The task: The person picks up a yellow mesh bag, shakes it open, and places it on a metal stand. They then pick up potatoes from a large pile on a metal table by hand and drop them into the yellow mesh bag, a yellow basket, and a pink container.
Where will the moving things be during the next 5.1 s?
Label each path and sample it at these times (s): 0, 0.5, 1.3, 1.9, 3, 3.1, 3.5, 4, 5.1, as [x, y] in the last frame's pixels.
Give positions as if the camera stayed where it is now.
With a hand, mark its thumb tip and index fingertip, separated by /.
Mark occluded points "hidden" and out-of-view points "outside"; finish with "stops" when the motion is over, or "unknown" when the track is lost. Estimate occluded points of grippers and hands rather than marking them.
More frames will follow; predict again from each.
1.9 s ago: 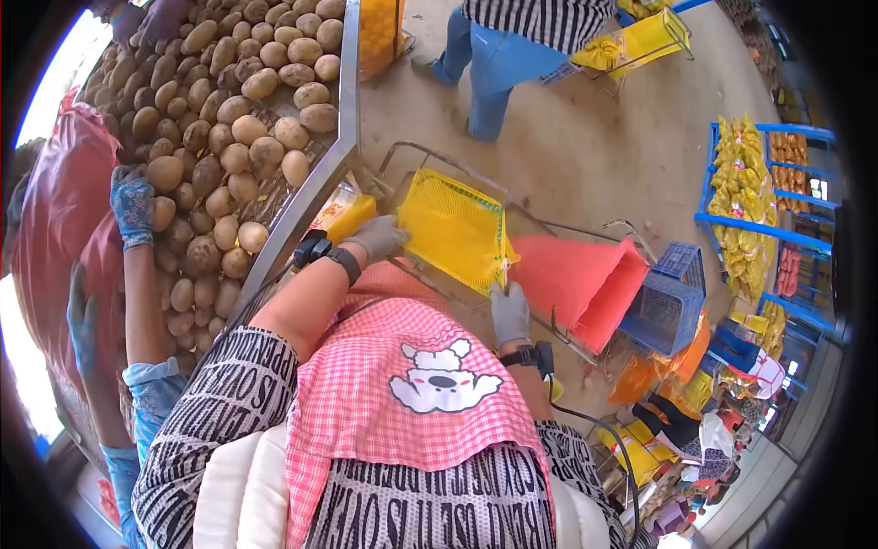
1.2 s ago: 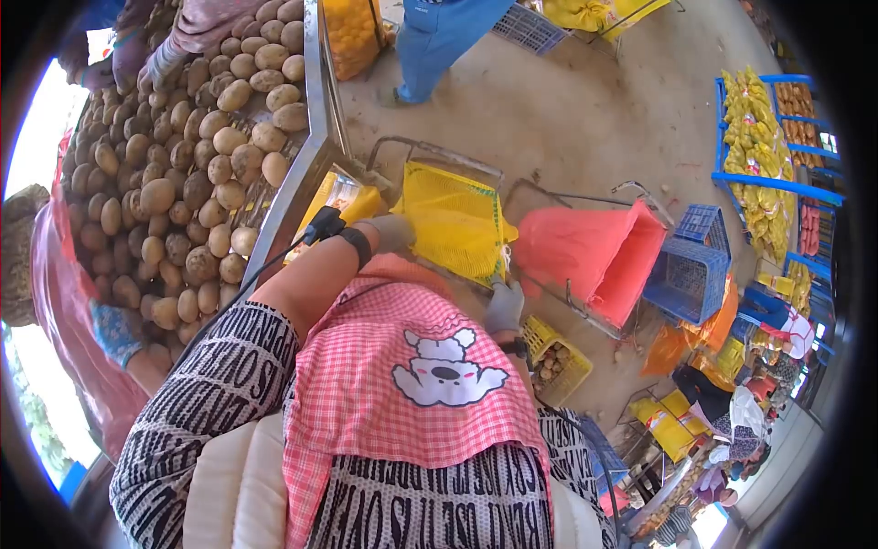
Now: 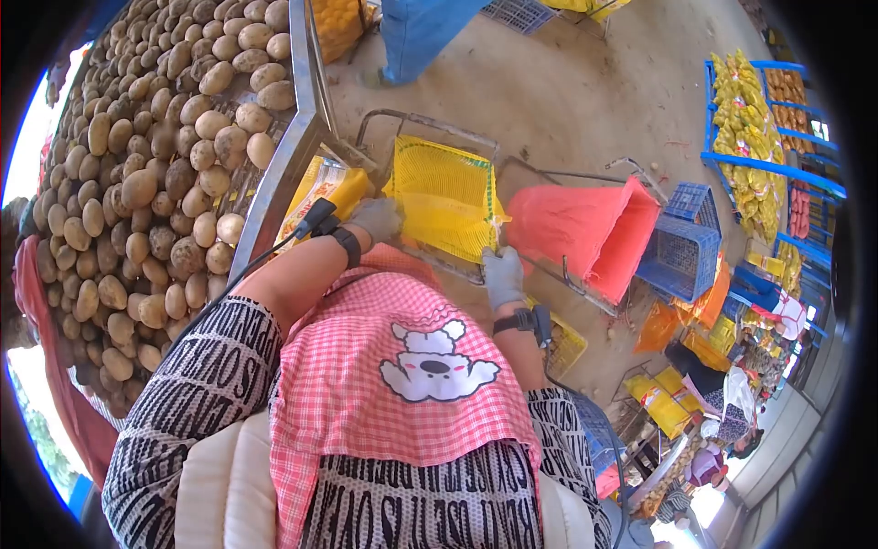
yellow mesh bag: [443, 199] [445, 209] [434, 203] [450, 194] [397, 238] stops
handful of potatoes: hidden hidden hidden hidden hidden hidden [150, 354] [134, 389] [148, 457]
left hand: [398, 220]/[391, 212] [402, 240]/[394, 233] [398, 223]/[389, 220] [418, 211]/[399, 199] [165, 354]/[141, 351] [159, 342]/[136, 340] [159, 354]/[137, 351] [139, 390]/[122, 380] [160, 475]/[136, 452]
right hand: [482, 248]/[492, 255] [495, 258]/[507, 253] [490, 254]/[485, 247] [500, 255]/[491, 250] [213, 267]/[203, 241] [211, 270]/[203, 241] [209, 269]/[199, 239] [186, 261]/[175, 229] [122, 373]/[101, 365]

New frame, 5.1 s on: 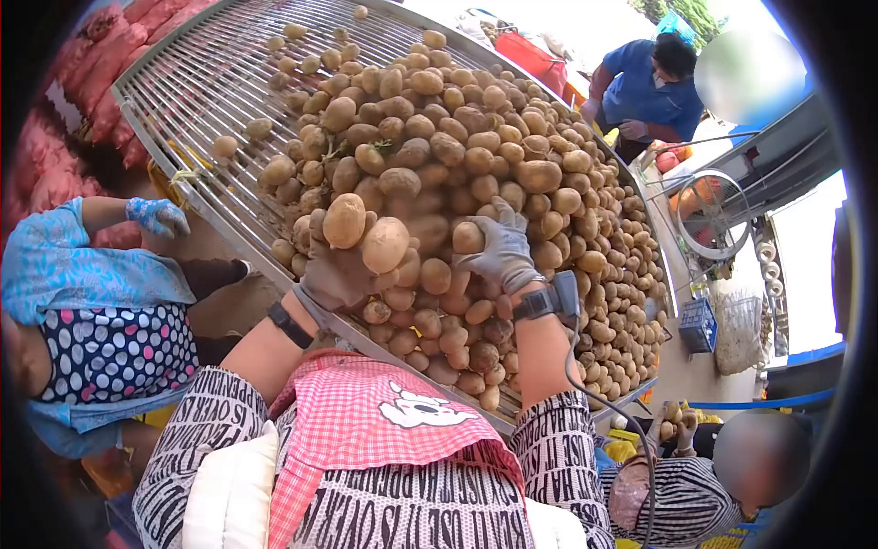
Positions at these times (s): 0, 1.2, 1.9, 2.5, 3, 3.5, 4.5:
handful of potatoes: [365, 233] [546, 479] hidden hidden hidden hidden hidden
pair of potatoes: [472, 235] [486, 517] hidden hidden hidden hidden hidden
long tan potato: hidden hidden [412, 261] [391, 256] [371, 251] [497, 392] hidden
pair of potatoes: hidden hidden hidden [444, 286] [517, 319] [509, 461] hidden
left hand: [315, 212]/[382, 219] [566, 456]/[558, 475] [462, 373]/[465, 375] [414, 282]/[420, 258] [367, 237]/[396, 226] [515, 382]/[515, 399] [477, 286]/[492, 276]
right hand: [459, 260]/[470, 221] [500, 532]/[497, 514] [508, 394]/[507, 383] [423, 302]/[443, 272] [556, 313]/[528, 298] [534, 468]/[522, 449] [531, 394]/[523, 384]

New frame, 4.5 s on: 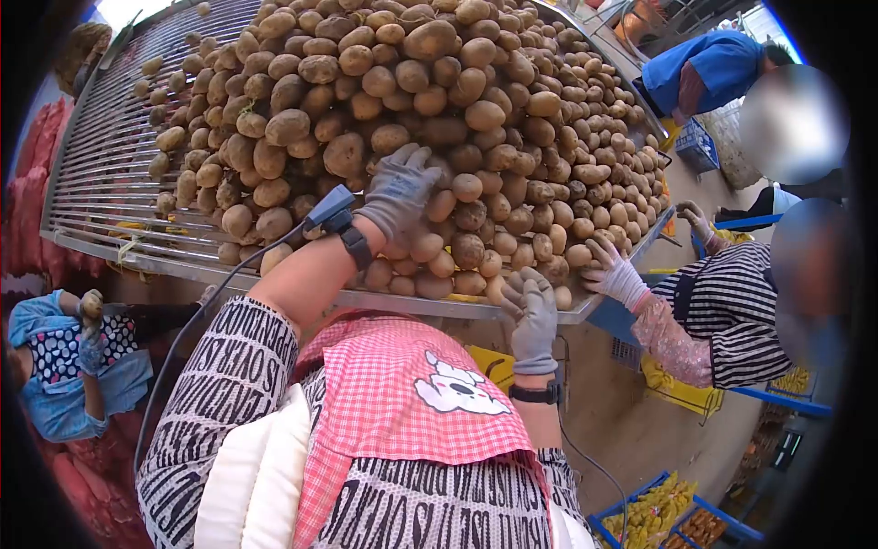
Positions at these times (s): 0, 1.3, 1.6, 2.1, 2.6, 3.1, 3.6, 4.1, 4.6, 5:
pair of potatoes: hidden [509, 298] [538, 345] [542, 379] hidden hidden hidden hidden hidden hidden
pale oval potato: [276, 259] [276, 259] [282, 261] [340, 250] [549, 396] hidden hidden hidden hidden hidden
large brown potato: [344, 154] [344, 154] [344, 154] [344, 154] [344, 154] [344, 154] [333, 131] [449, 262] [484, 317] [508, 358]
brown potato: hidden hidden hidden hidden hidden hidden hidden hidden [294, 120] [506, 312]
left hand: [426, 188]/[437, 171] [453, 318]/[465, 311] [292, 264]/[270, 238] [339, 221]/[361, 220] [542, 398]/[548, 381] [451, 284]/[458, 274] [358, 181]/[347, 130] [448, 286]/[455, 232] [297, 133]/[290, 102] [495, 312]/[512, 277]
right hand: [538, 283]/[527, 273] [552, 289]/[511, 275] [581, 340]/[548, 324] [576, 381]/[550, 363] [543, 423]/[530, 412] [554, 335]/[543, 325] [410, 258]/[402, 251] [480, 245]/[435, 233] [520, 287]/[482, 278] [542, 323]/[499, 304]

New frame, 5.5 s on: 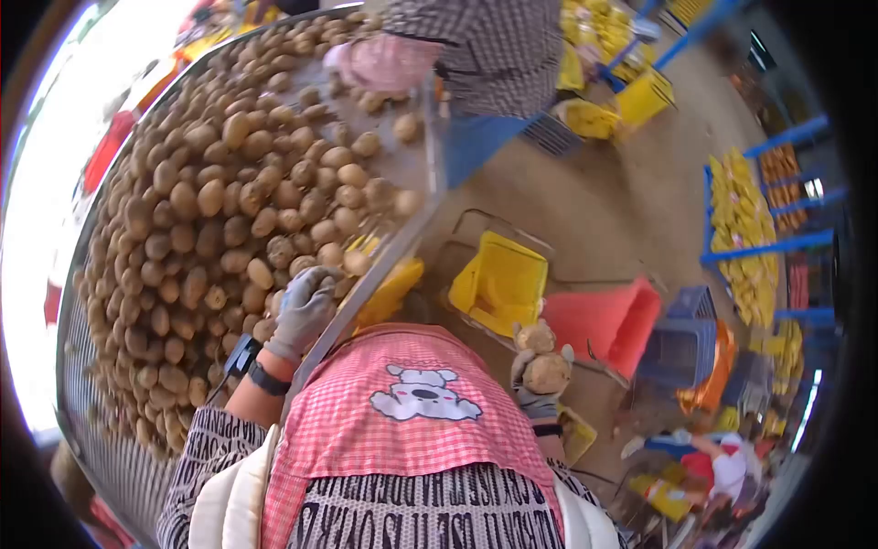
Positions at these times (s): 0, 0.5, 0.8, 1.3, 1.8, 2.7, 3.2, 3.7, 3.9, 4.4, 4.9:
large brown potato: [546, 373] [529, 419] [599, 467] hidden hidden hidden hidden hidden hidden hidden hidden
brown potato: [536, 338] [542, 397] hidden hidden hidden hidden hidden hidden hidden hidden hidden
rough round potato: [307, 279] [307, 279] [307, 279] [307, 279] [307, 279] [317, 249] [363, 266] [347, 271] [346, 271] [372, 259] [294, 236]
left hand: [328, 281]/[334, 277] [443, 301]/[449, 300] [441, 303]/[447, 302] [351, 321]/[356, 308] [286, 374]/[288, 366] [255, 350]/[253, 338] [206, 289]/[182, 279] [222, 338]/[206, 333] [259, 312]/[247, 293] [261, 320]/[249, 291] [207, 369]/[211, 344]
right hand: [571, 345]/[545, 319] [557, 413]/[546, 392] [608, 462]/[608, 455] [562, 289]/[543, 279] [288, 269]/[290, 238] [321, 209]/[282, 238] [336, 242]/[317, 244] [316, 245]/[303, 255] [312, 246]/[297, 251] [341, 231]/[326, 233] [247, 221]/[242, 198]

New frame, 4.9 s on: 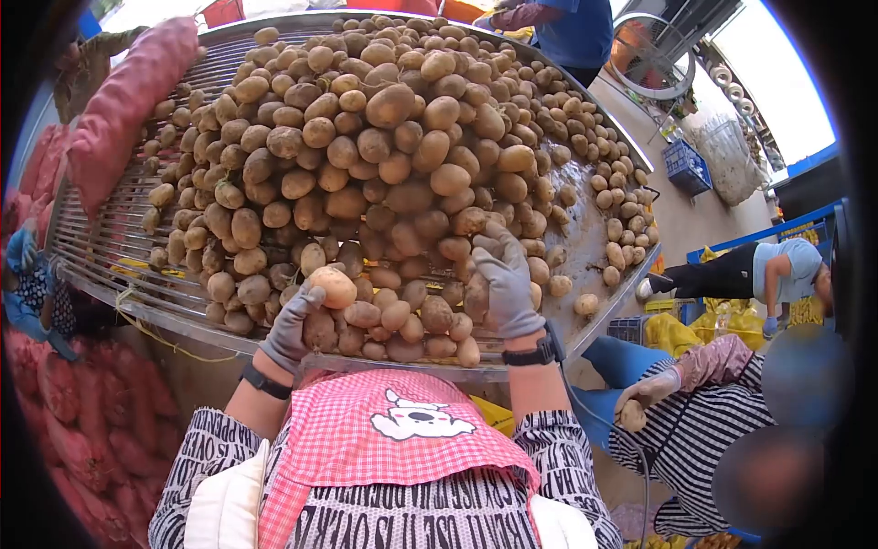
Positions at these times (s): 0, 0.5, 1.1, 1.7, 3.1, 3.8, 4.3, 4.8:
rough round potato: [479, 295] [465, 240] [489, 464] hidden hidden hidden hidden hidden
pair of potatoes: [327, 305] [337, 317] [503, 391] hidden hidden hidden hidden hidden
tan potato: hidden [449, 198] [509, 446] hidden hidden hidden hidden hidden
handful of large potatoes: hidden hidden hidden hidden [416, 167] [384, 269] [349, 235] [372, 232]
pair of pale potatoes: hidden hidden hidden hidden [449, 195] [419, 111] [512, 297] [523, 392]
left hand: [323, 291]/[338, 270] [321, 293]/[352, 293] [521, 375]/[519, 385] [490, 363]/[488, 365] [426, 186]/[413, 138] [391, 291]/[384, 244] [356, 234]/[359, 232] [387, 211]/[389, 224]
right hand: [478, 253]/[487, 229] [443, 211]/[452, 185] [525, 454]/[508, 439] [530, 438]/[519, 426] [438, 211]/[454, 178] [398, 132]/[425, 99] [564, 308]/[526, 277] [564, 409]/[543, 373]

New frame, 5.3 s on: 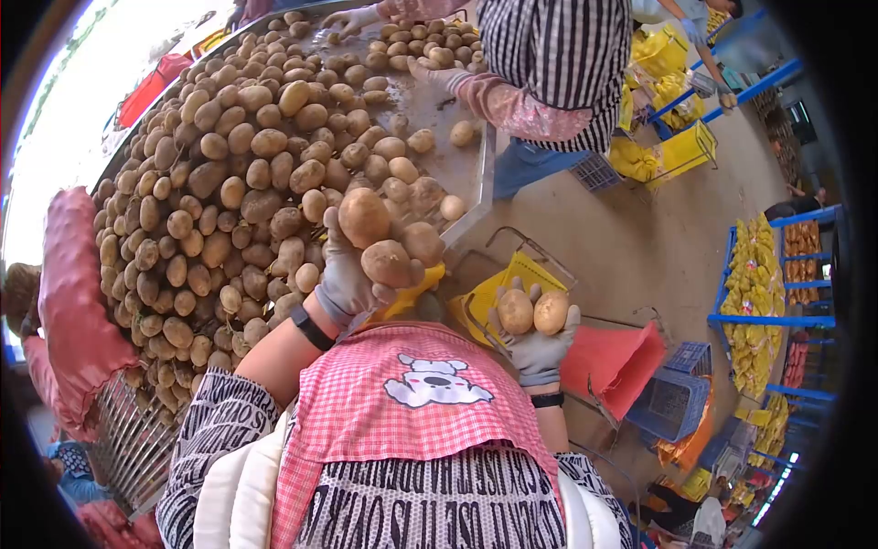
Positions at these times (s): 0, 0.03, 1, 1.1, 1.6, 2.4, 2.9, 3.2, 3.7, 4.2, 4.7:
handful of large potatoes: [386, 240] [408, 240] hidden hidden hidden hidden hidden hidden hidden hidden hidden
yellowish oval potato: hidden hidden hidden hidden hidden [135, 202] [168, 199] [178, 263] [207, 322] [206, 233] [230, 169]
pair of pale potatoes: hidden hidden hidden hidden hidden [237, 223] [240, 203] [231, 165] [223, 166] [335, 182] [479, 277]
left hand: [325, 202]/[408, 220] [347, 201]/[430, 222] [383, 284]/[396, 282] [339, 291]/[352, 287] [245, 317]/[250, 307] [144, 217]/[136, 204] [172, 225]/[162, 215] [188, 267]/[170, 242] [198, 332]/[208, 301] [205, 228]/[211, 216] [225, 148]/[239, 149]
right hand: [577, 307]/[541, 286] [580, 313]/[545, 291] [462, 248]/[451, 243] [404, 238]/[396, 234] [208, 210]/[203, 186] [223, 217]/[225, 208] [215, 183]/[215, 175] [203, 151]/[208, 120] [207, 169]/[202, 150] [337, 158]/[299, 165] [497, 257]/[461, 240]

